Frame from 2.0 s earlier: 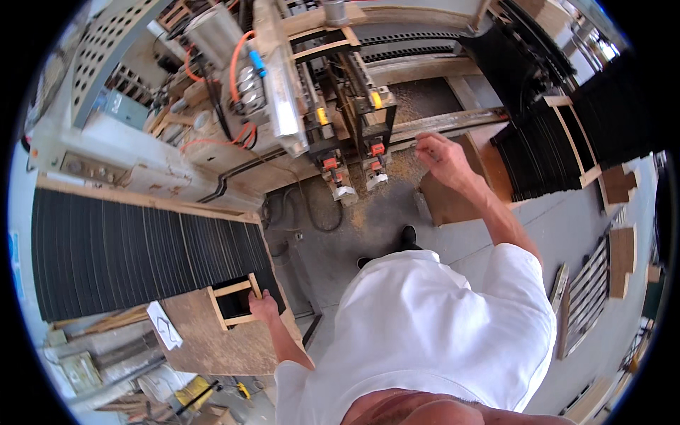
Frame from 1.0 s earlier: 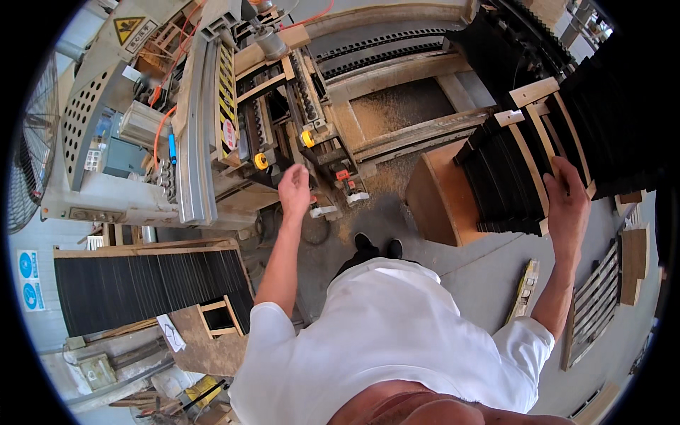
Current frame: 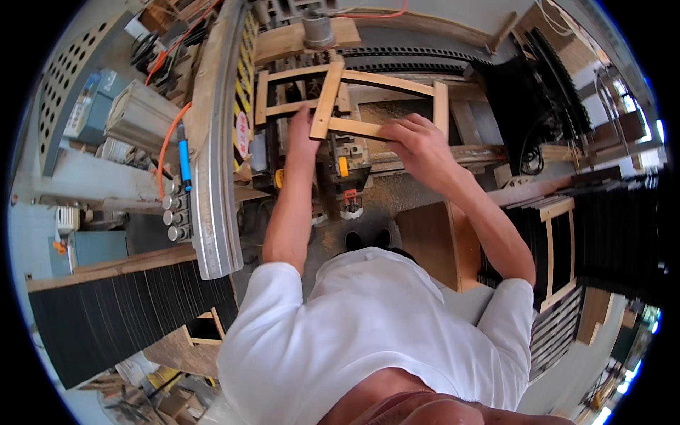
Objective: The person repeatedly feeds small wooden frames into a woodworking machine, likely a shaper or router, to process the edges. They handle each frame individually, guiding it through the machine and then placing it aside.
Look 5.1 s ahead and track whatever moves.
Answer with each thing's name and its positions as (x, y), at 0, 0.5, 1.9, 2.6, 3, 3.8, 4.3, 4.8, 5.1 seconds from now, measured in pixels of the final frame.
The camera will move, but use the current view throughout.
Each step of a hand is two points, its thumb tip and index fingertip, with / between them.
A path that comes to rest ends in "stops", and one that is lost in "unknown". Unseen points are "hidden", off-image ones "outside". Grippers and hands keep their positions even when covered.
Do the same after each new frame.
small wooden frame with black edges: (297, 91) (290, 106) (320, 239) (309, 252) (298, 280) (224, 353) (207, 326) (201, 338) (204, 335)
small wooden frame with black edges: (380, 106) (303, 98) (291, 77) (286, 74) (287, 74) (292, 82) stops
left hand: (299, 105)/(302, 104) (299, 130)/(298, 119) (319, 268)/(317, 255) (312, 271)/(309, 264) (302, 296)/(299, 292) (231, 372)/(227, 368) (209, 341)/(209, 338) (224, 322)/(220, 320) (291, 268)/(290, 262)
right hand: (392, 144)/(384, 135) (317, 125)/(311, 115) (294, 95)/(289, 87) (294, 96)/(286, 84) (294, 96)/(289, 84) (312, 269)/(307, 259) (342, 273)/(338, 264) (361, 267)/(359, 256) (508, 249)/(520, 237)

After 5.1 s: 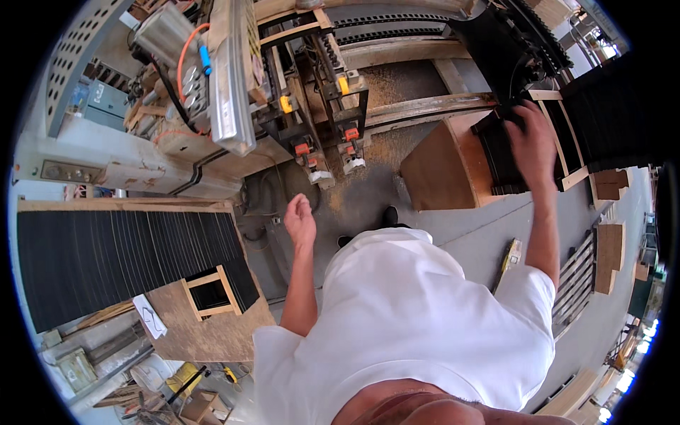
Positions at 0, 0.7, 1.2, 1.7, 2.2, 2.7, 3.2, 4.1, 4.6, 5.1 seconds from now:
small wooden frame with black edges: (290, 27) (290, 27) (286, 28) (292, 35) (300, 43) (316, 65) (318, 96) (322, 158) (332, 163) (322, 184)
small wooden frame with black edges: (558, 139) (563, 105) (514, 53) (374, 15) (301, 41) (294, 28) (284, 33) stops
left hand: (302, 201)/(300, 196) (300, 79)/(302, 79) (289, 32)/(286, 44) (299, 52)/(295, 54) (301, 70)/(300, 65) (313, 104)/(307, 98) unknown
right hand: (512, 125)/(519, 111) (565, 138)/(568, 128) (530, 96)/(532, 83) (394, 42)/(389, 34) (321, 60)/(316, 51) (310, 38)/(304, 33) (299, 43)/(292, 38) (295, 42)/(289, 36) stops

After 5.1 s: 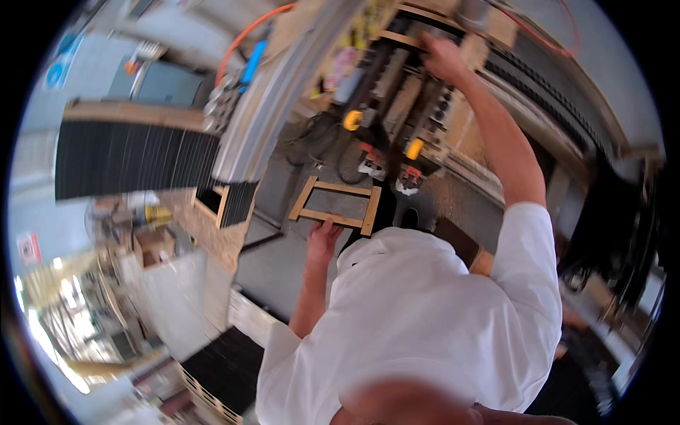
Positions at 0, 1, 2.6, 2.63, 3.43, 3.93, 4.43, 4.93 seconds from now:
small wooden frame with black edges: (335, 205) (203, 206) (207, 200) stops
small wooden frame with black edges: (423, 32) (432, 40) (432, 40) (432, 40) (441, 41) (420, 73) (412, 86) (409, 86)
small wooden frame with black edges: hidden hidden (529, 384) (531, 382) (545, 207) (531, 126) (415, 80) (411, 83)
left hand: (329, 220)/(331, 213) (204, 214)/(205, 210) (381, 141)/(385, 138) (382, 129)/(386, 126) (424, 37)/(429, 48) (401, 80)/(405, 88) (387, 102)/(398, 95) (356, 124)/(373, 119)
right hand: (428, 54)/(423, 42) (402, 103)/(404, 91) (504, 386)/(517, 384) (505, 385)/(519, 383) (514, 240)/(527, 225) (518, 139)/(522, 123) (410, 114)/(409, 101) (466, 52)/(468, 52)

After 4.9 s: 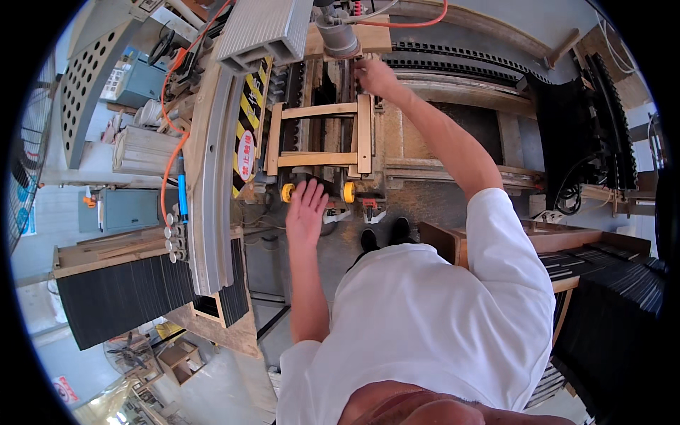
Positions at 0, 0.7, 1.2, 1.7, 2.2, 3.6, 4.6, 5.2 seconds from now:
small wooden frame with black edges: (319, 138) (319, 138) (319, 138) (319, 138) (321, 137) (327, 146) (294, 275) (309, 266)
small wooden frame with black edges: (320, 134) (320, 134) (320, 134) (320, 134) (323, 130) (330, 80) (326, 75) (320, 76)
left hand: (292, 194)/(306, 182) (310, 222)/(315, 211) (317, 231)/(320, 221) (305, 210)/(308, 200) (301, 164)/(314, 152) (316, 163)/(324, 157) (292, 290)/(294, 283) (306, 277)/(309, 271)
right hand: (357, 76)/(358, 74) (370, 49)/(376, 25) (366, 43)/(358, 22) (371, 45)/(376, 21) (328, 166)/(331, 154) (337, 101)/(332, 94) (325, 94)/(320, 86) (342, 90)/(330, 77)

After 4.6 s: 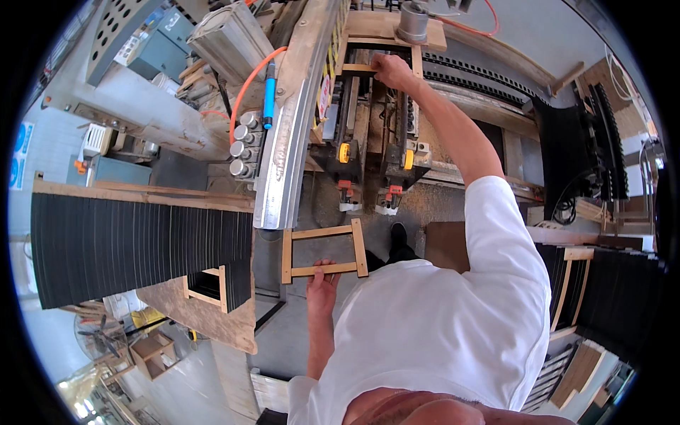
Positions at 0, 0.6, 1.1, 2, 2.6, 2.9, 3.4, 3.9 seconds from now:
small wooden frame with black edges: (324, 252) (336, 246) (357, 225) (309, 252) (217, 321) (202, 295) (193, 296) (205, 290)
small wooden frame with black edges: (380, 60) (375, 58) (374, 58) (378, 52) (366, 73) (385, 76) stops
left hand: (319, 270)/(320, 262) (331, 258)/(333, 254) (349, 238)/(351, 235) (312, 269)/(306, 261) (222, 330)/(222, 323) (200, 300)/(203, 296) (230, 286)/(214, 283) (226, 276)/(211, 274)
right hand: (379, 75)/(375, 67) (396, 74)/(387, 60) (392, 76)/(381, 63) (399, 73)/(393, 60) (377, 69)/(380, 58) (333, 220)/(329, 211) (360, 248)/(358, 236) (463, 280)/(469, 270)

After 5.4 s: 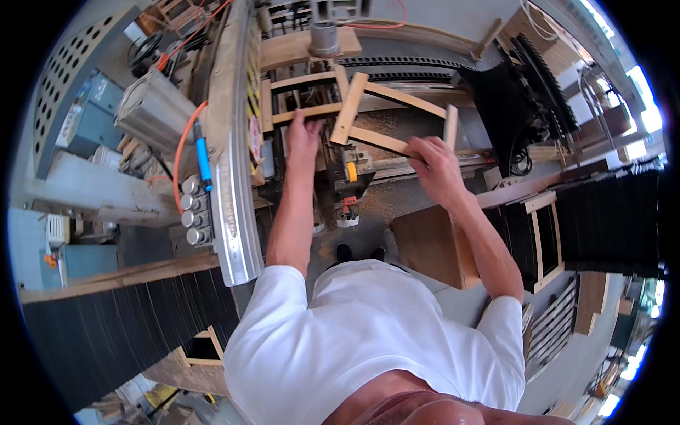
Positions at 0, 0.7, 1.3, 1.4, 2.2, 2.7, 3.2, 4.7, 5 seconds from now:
small wooden frame with black edges: (305, 98) (310, 138) (327, 215) (326, 222) (305, 258) (299, 273) (278, 317) (202, 352) (202, 352)
small wooden frame with black edges: (395, 119) (310, 98) (295, 82) (294, 82) (298, 81) (295, 79) (295, 80) (303, 83) (303, 83)
left hand: (298, 110)/(301, 109) (307, 156)/(304, 148) (322, 252)/(314, 238) (320, 258)/(314, 244) (305, 282)/(300, 272) (303, 290)/(297, 286) (286, 335)/(279, 332) (280, 303)/(278, 297) (308, 264)/(307, 257)
right hand: (415, 161)/(412, 151) (331, 120)/(328, 111) (311, 101)/(307, 93) (312, 100)/(307, 91) (311, 100)/(301, 87) (310, 99)/(299, 86) (309, 97)/(299, 84) (415, 228)/(415, 215) (531, 250)/(540, 244)

